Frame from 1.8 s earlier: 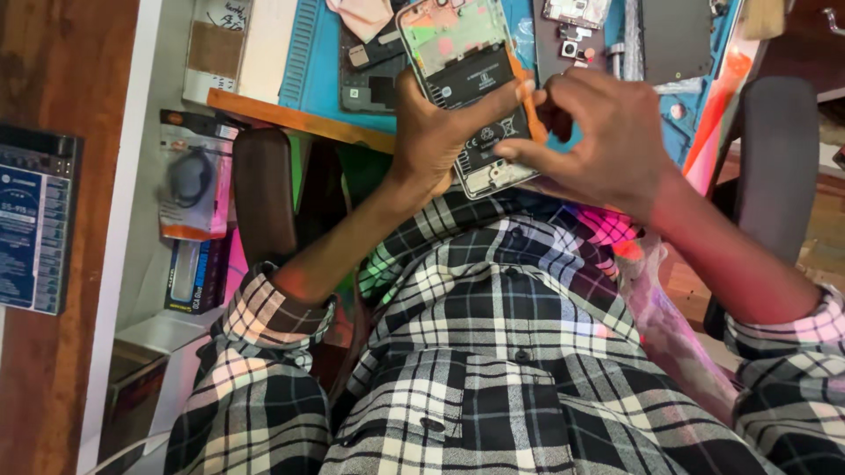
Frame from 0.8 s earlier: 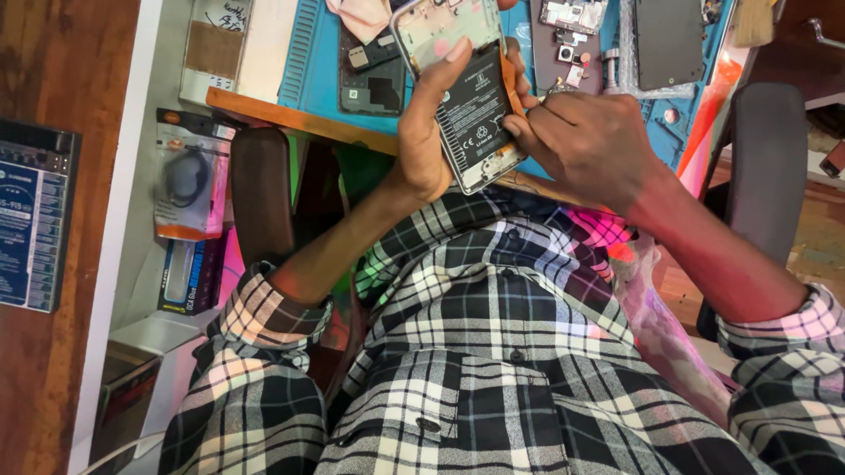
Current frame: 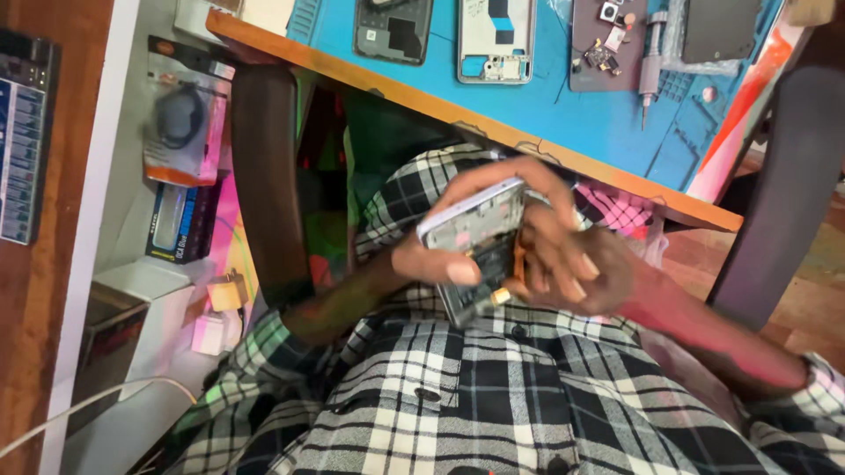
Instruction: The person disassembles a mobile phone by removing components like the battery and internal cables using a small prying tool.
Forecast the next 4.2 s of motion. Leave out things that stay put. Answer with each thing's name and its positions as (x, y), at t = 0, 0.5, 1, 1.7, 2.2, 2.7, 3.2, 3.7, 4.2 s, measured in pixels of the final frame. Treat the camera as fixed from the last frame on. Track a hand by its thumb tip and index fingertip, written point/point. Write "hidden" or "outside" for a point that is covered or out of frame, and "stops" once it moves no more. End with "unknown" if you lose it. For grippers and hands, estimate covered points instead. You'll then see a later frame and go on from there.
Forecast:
silver phone chassis: (478, 251) (493, 299) (509, 127) outside outside outside outside outside outside
black phone battery: (486, 274) (514, 320) (516, 144) outside outside outside (512, 2) (541, 17) hidden
left hand: (467, 263)/(538, 212) (522, 352)/(511, 291) (540, 162)/(534, 74) outside outside outside outside (493, 52)/outside outside
right hand: (520, 277)/(527, 261) (552, 330)/(560, 313) (563, 177)/(586, 183) (530, 8)/(563, 37) (530, 11)/(561, 35) (496, 31)/outside (513, 23)/(539, 12) (526, 33)/(550, 29) outside

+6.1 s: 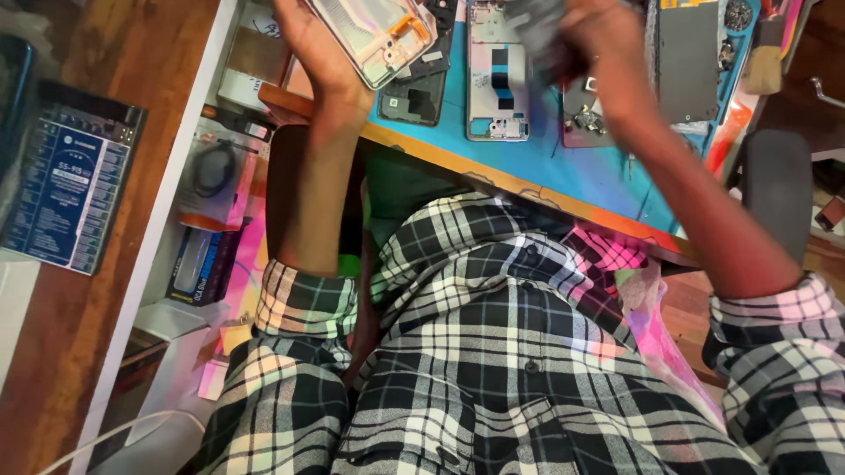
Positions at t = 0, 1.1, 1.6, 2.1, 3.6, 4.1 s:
silver phone chassis: (367, 20) (384, 31) (418, 36) (469, 44) (476, 64) (508, 69)
black flex cable with orange ends: hidden hidden hidden hidden (494, 60) (519, 72)
left hand: outside outside outside/(446, 1) outside (434, 55)/(514, 30) (461, 39)/(533, 25)

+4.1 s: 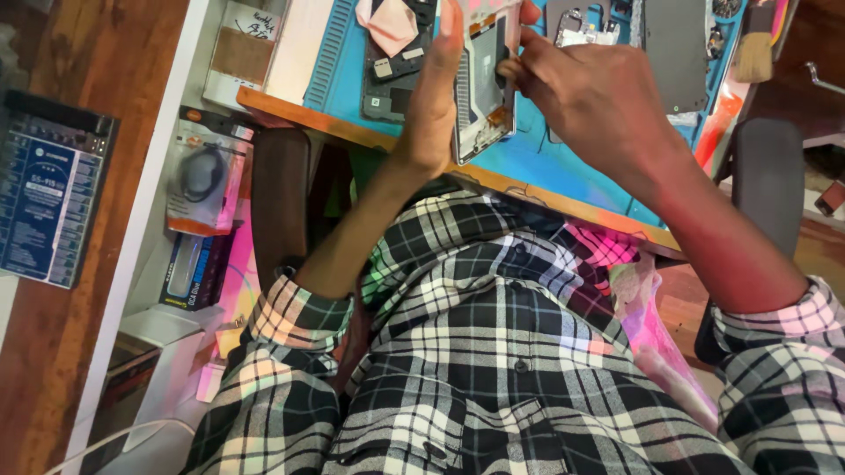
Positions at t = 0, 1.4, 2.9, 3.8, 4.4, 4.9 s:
silver phone chassis: (485, 63) (487, 76) (468, 94) (487, 74) (513, 50) (519, 54)
black flex cable with orange ends: (496, 66) hidden (486, 109) hidden hidden hidden
left hand: (433, 34)/(509, 16) (461, 108)/(506, 46) (367, 44)/(470, 26) (458, 53)/(496, 49) (498, 68)/(524, 33) (495, 86)/(518, 18)
right hand: (516, 75)/(529, 63) (510, 119)/(528, 115) (519, 112)/(523, 118) (519, 72)/(530, 73) (516, 71)/(524, 87) (521, 75)/(529, 100)

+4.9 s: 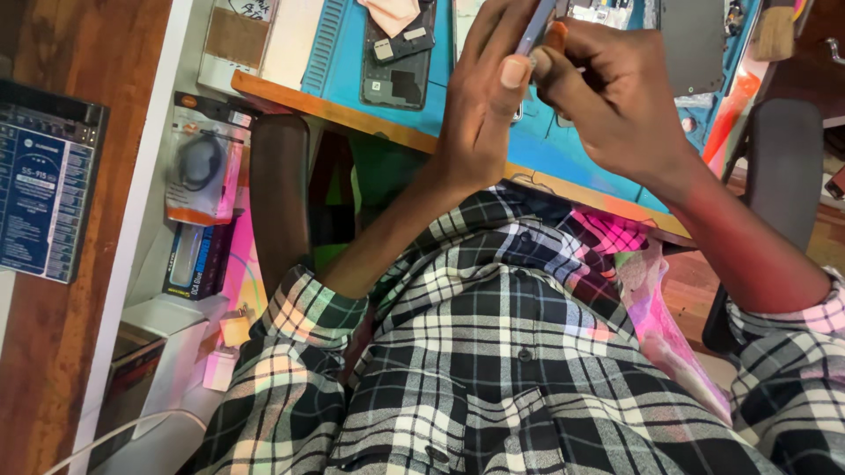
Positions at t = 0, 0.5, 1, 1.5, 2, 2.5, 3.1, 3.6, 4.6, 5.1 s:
silver phone chassis: (533, 33) (517, 39) (496, 43) (489, 49) (509, 49) (514, 66) (523, 77) (515, 74) (504, 62) (505, 69)
black flex cable with orange ends: hidden hidden (510, 59) (496, 59) (512, 42) (523, 70) (532, 83) (524, 83) (519, 71) (522, 88)
left hand: (508, 66)/outside (491, 75)/(521, 1) (475, 86)/(532, 57) (450, 43)/(512, 39) (453, 84)/(513, 29) (437, 57)/(536, 58) (470, 55)/(556, 73) (465, 47)/(543, 64) (440, 43)/(507, 27) (454, 45)/(528, 44)
right hand: (535, 55)/(542, 83) (531, 54)/(538, 54) (523, 95)/(530, 82) (492, 124)/(501, 112) (489, 123)/(509, 76) (572, 44)/(588, 11) (560, 52)/(550, 37) (551, 57)/(542, 38) (525, 80)/(540, 30) (554, 70)/(526, 62)

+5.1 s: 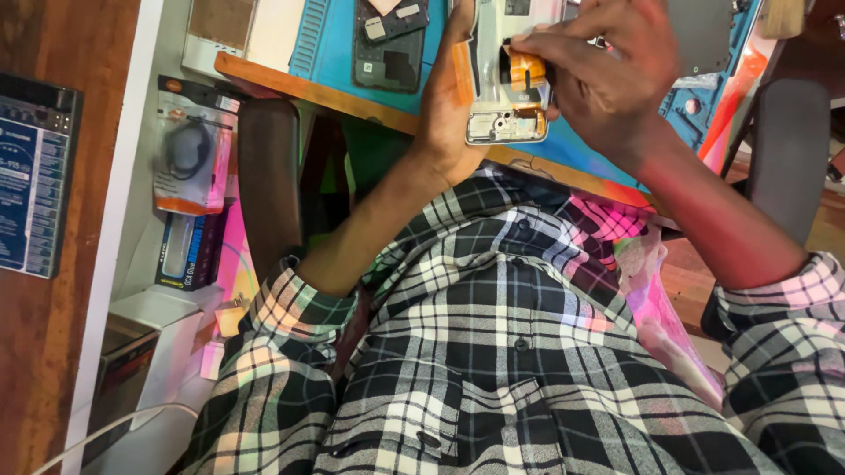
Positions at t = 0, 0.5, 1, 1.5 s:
silver phone chassis: (506, 50) (488, 37) (482, 38) (462, 32)
black flex cable with orange ends: (523, 71) (528, 90) (521, 90) (560, 30)
left hand: (451, 23)/(530, 22) (430, 23)/(495, 6) (433, 14)/(493, 13) outside
right hand: (558, 51)/(528, 42) (529, 56)/(526, 62) (527, 56)/(516, 55) (574, 17)/(568, 10)

